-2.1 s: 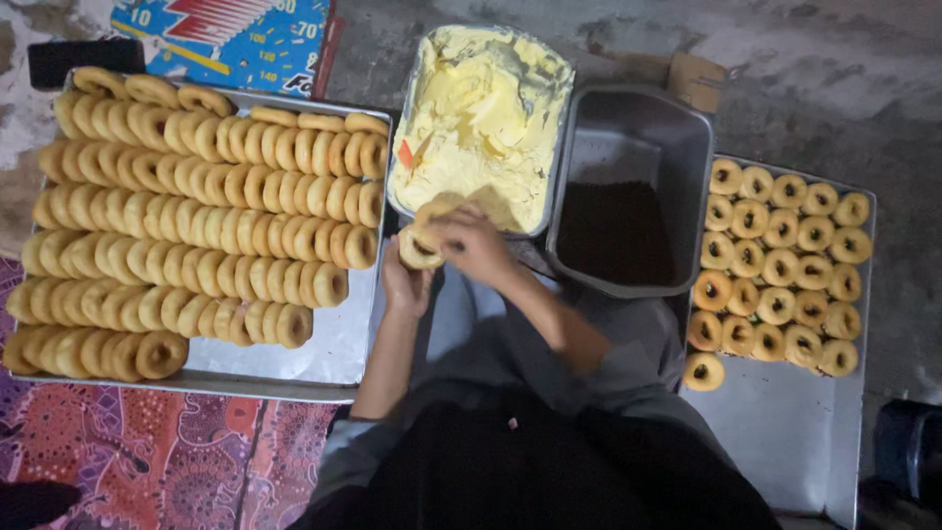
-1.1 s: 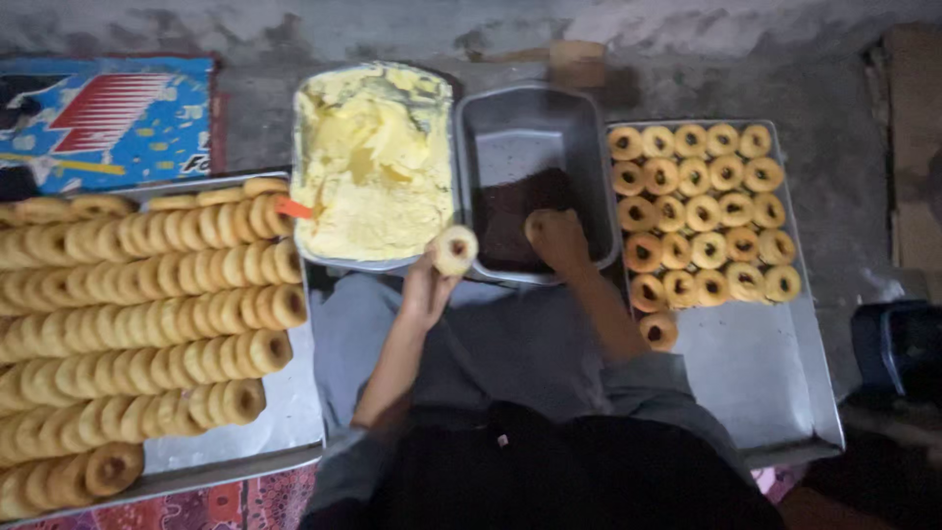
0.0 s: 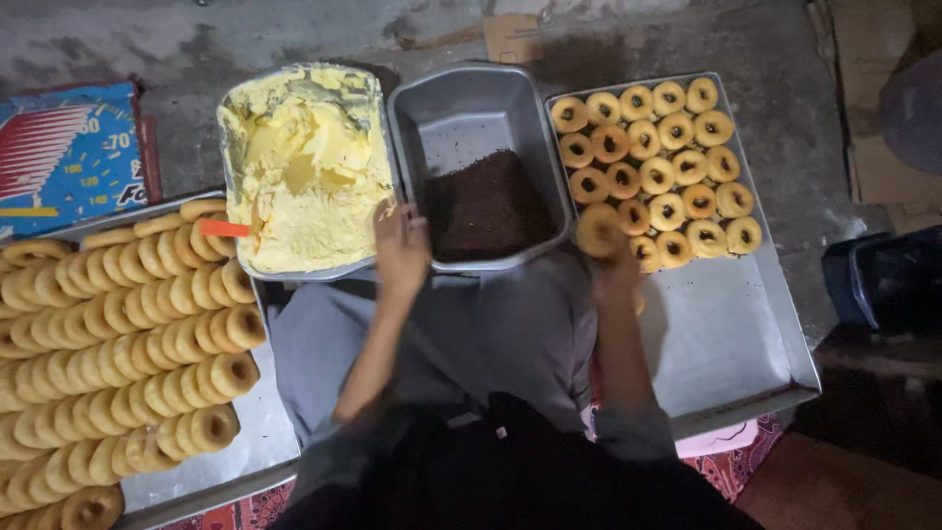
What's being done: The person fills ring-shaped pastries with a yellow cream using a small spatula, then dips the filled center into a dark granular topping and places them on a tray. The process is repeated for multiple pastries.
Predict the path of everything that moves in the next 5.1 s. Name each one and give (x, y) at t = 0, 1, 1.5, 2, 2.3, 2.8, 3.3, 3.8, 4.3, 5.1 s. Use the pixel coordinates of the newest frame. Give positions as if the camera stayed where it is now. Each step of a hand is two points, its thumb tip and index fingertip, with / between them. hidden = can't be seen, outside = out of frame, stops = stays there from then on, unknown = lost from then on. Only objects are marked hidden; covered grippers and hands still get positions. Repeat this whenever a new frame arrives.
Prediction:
golden ring pastry: (599, 231) (653, 301) stops
golden ring pastry: (233, 374) (295, 357) (379, 334) (372, 229) (326, 232) (314, 237) (328, 228) (321, 246) (504, 229) (496, 196)
golden ring pastry: (209, 380) (283, 368) (378, 362) (404, 332) (344, 302) (334, 287) (326, 278) (332, 286) (444, 238) (492, 220)
left hand: (417, 228)/(410, 213) (294, 356)/(261, 372) (347, 344)/(368, 322) (408, 329)/(395, 306) (295, 306)/(330, 284) (292, 293)/(311, 271) (299, 297)/(307, 275) (300, 302)/(311, 281) (426, 240)/(432, 236) (471, 212)/(483, 205)
right hand: (605, 242)/(608, 226) (429, 339)/(420, 325) (391, 347)/(389, 324) (379, 236)/(378, 222) (331, 237)/(321, 222) (330, 257)/(317, 243) (336, 247)/(322, 231) (331, 249)/(321, 238) (509, 228)/(515, 218) (510, 201)/(511, 192)

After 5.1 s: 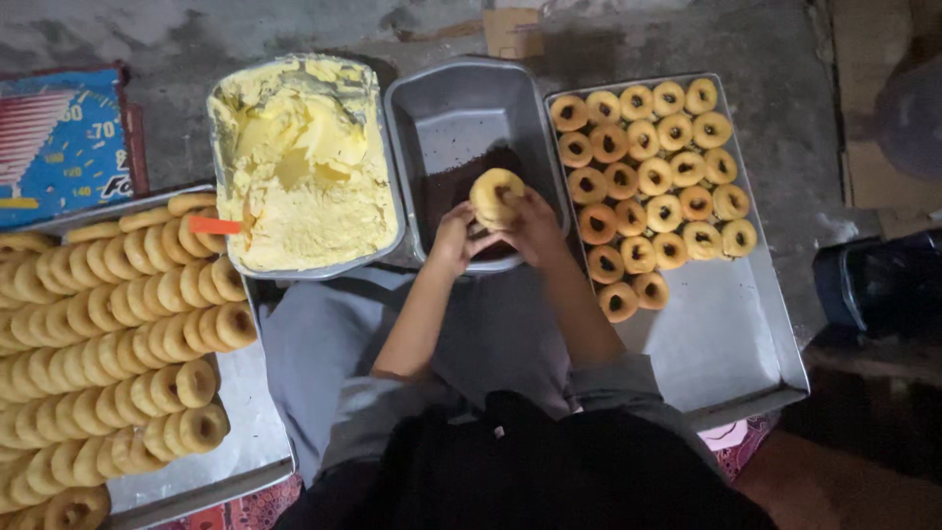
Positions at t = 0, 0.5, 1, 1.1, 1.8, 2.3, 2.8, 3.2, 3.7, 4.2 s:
golden ring pastry: (497, 194) (712, 296) (689, 292) stops
golden ring pastry: (235, 324) (235, 324) (235, 324) (235, 324) (318, 310) (320, 310) (335, 298) (302, 304) (293, 282) (282, 306)
golden ring pastry: (213, 328) (213, 328) (213, 328) (223, 330) (297, 347) (283, 330) (298, 329) (302, 323) (293, 314) (295, 317)
left hand: (471, 210)/(483, 203) (313, 295)/(294, 287) (173, 382)/(145, 397) (225, 343)/(180, 355) (284, 348)/(267, 346) (241, 329)/(282, 307) (262, 334)/(286, 312) (265, 322)/(293, 301) (253, 323)/(282, 298) (258, 305)/(287, 285)
right hand: (511, 199)/(511, 190) (720, 289)/(713, 285) (707, 279)/(734, 289) (690, 264)/(721, 269) (310, 340)/(298, 316) (307, 361)/(277, 350) (315, 293)/(297, 281) (295, 335)/(278, 304) (294, 301)/(278, 291) (296, 319)/(285, 312)

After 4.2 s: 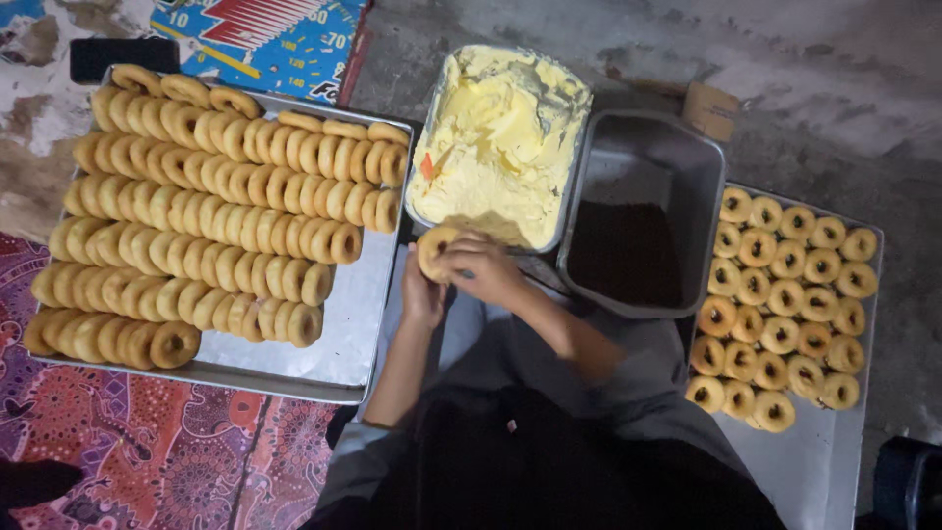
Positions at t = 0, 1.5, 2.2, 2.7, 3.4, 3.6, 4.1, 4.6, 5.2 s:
golden ring pastry: (440, 250) (641, 250) (630, 235) (830, 438) (806, 410) stops
golden ring pastry: (431, 265) (617, 239) (625, 249) hidden hidden hidden hidden hidden hidden
golden ring pastry: (346, 243) (346, 243) (346, 243) (346, 243) (329, 242) (360, 232) (477, 260) (449, 224) (450, 220)
golden ring pastry: (325, 240) (325, 240) (325, 240) (325, 240) (381, 256) (398, 261) (444, 275) (422, 259) (431, 256)
left hand: (412, 241)/(440, 235) (619, 255)/(613, 248) (622, 227)/(632, 230) (513, 250)/(509, 234) (339, 235)/(283, 229) (379, 238)/(352, 242) (416, 267)/(431, 259) (392, 247)/(422, 242) (408, 250)/(426, 238)
right hand: (455, 267)/(451, 256) (664, 246)/(663, 242) (675, 243)/(668, 235) (869, 428)/(857, 420) (757, 301)/(764, 295) (590, 285)/(605, 250) (478, 286)/(479, 264) (452, 244)/(447, 225) (459, 242)/(450, 228)

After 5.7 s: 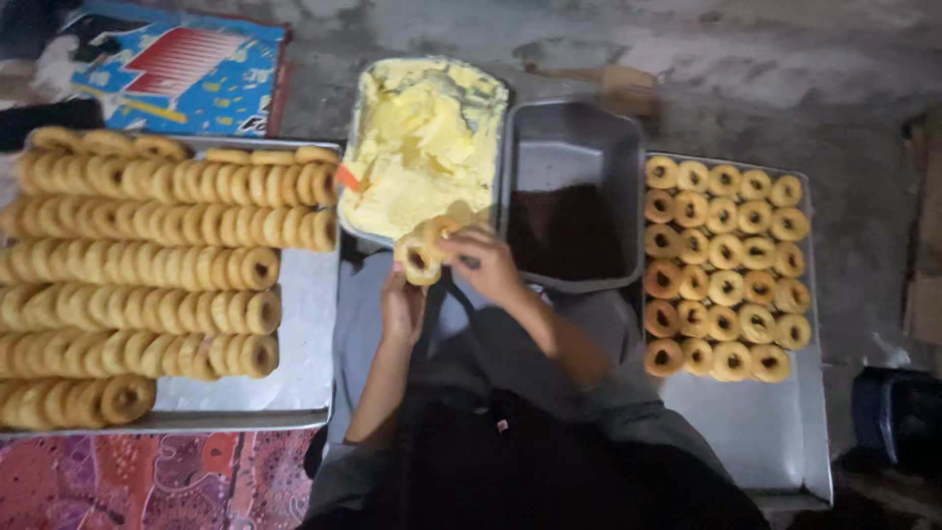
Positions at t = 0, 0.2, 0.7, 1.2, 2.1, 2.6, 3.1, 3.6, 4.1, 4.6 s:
golden ring pastry: (442, 237) (491, 234) (602, 234) (572, 223) (817, 380) (799, 369) stops
golden ring pastry: (418, 261) (478, 259) (581, 242) (584, 234) hidden hidden hidden hidden hidden hidden
golden ring pastry: (325, 230) (325, 230) (325, 230) (325, 230) (325, 230) (325, 230) (302, 245) (436, 286) (514, 218) (466, 233)
golden ring pastry: (309, 230) (309, 230) (309, 230) (309, 230) (309, 230) (309, 230) (286, 249) (406, 301) (359, 281) (358, 300)
left hand: (401, 263)/(413, 247) (461, 262)/(473, 250) (570, 244)/(564, 239) (559, 224)/(576, 219) (411, 285)/(394, 267) (294, 270)/(255, 271) (298, 254)/(276, 262) (379, 301)/(386, 287) (330, 271)/(361, 263) (330, 300)/(350, 286)
right hand: (447, 258)/(440, 240) (493, 258)/(494, 236) (619, 232)/(616, 228) (612, 227)/(635, 206) (849, 363)/(837, 356) (864, 341)/(882, 388) (538, 279)/(538, 269) (439, 305)/(437, 284) (510, 225)/(504, 212) (469, 243)/(459, 229)

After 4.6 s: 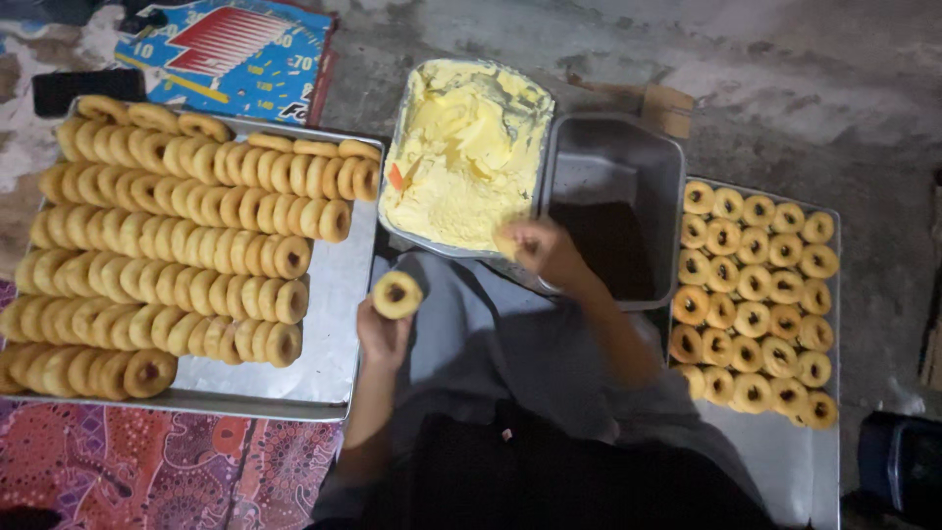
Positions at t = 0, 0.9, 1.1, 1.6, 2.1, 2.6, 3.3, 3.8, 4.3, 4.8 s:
golden ring pastry: (512, 240) (439, 252) (483, 217) (511, 252) (630, 258) (601, 233) (702, 438) (692, 429) (682, 420) (682, 420)
golden ring pastry: (396, 294) (432, 268) (439, 266) (499, 269) (590, 263) (590, 248) hidden hidden hidden hidden
golden ring pastry: (283, 344) (283, 344) (283, 344) (283, 344) (283, 344) (283, 344) (283, 344) (291, 346) (354, 322) (446, 286)
golden ring pastry: (265, 342) (265, 342) (265, 342) (265, 342) (265, 342) (265, 342) (269, 344) (271, 346) (342, 327) (429, 306)
golden ring pastry: hidden hidden hidden hidden hidden hidden hidden (249, 346) (276, 338) (276, 338)
left hand: (370, 291)/(391, 280) (417, 260)/(432, 247) (418, 272)/(432, 258) (479, 267)/(496, 255) (580, 272)/(582, 259) (577, 236)/(591, 235) (344, 294)/(322, 294) (267, 345)/(253, 345) (359, 322)/(341, 316) (405, 287)/(428, 278)
right hand: (516, 251)/(507, 235) (453, 268)/(443, 250) (475, 234)/(466, 217) (525, 276)/(524, 257) (655, 254)/(646, 251) (633, 245)/(650, 229) (719, 434)/(712, 436) (682, 367)/(731, 379) (408, 374)/(394, 361) (455, 307)/(454, 290)

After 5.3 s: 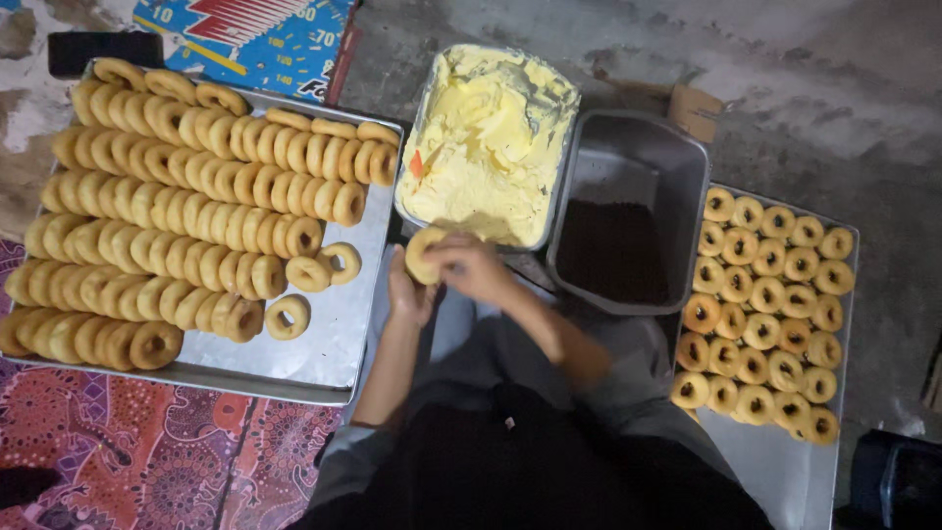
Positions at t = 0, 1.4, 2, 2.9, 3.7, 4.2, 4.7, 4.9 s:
golden ring pastry: (428, 252) (639, 260) (662, 232) (744, 432) (729, 426) stops
golden ring pastry: (419, 266) (582, 267) (609, 251) hidden hidden hidden hidden hidden
golden ring pastry: (339, 264) (339, 264) (339, 264) (339, 264) (339, 246) (512, 265) (497, 203) (490, 209)
golden ring pastry: (308, 274) (308, 274) (308, 274) (317, 272) (313, 255) (455, 293) (449, 258) (443, 250)
left hand: (397, 247)/(426, 242) (580, 266)/(577, 264) (611, 242)/(622, 239) (317, 283)/(313, 275) (340, 244)/(297, 248) (441, 282)/(435, 271) (421, 244)/(450, 242) (413, 236)/(444, 233)
right hand: (448, 262)/(435, 250) (628, 264)/(631, 254) (666, 246)/(682, 231) (739, 412)/(727, 431) (614, 287)/(639, 278) (496, 269)/(503, 251) (490, 230)/(486, 215) (494, 220)/(487, 206)

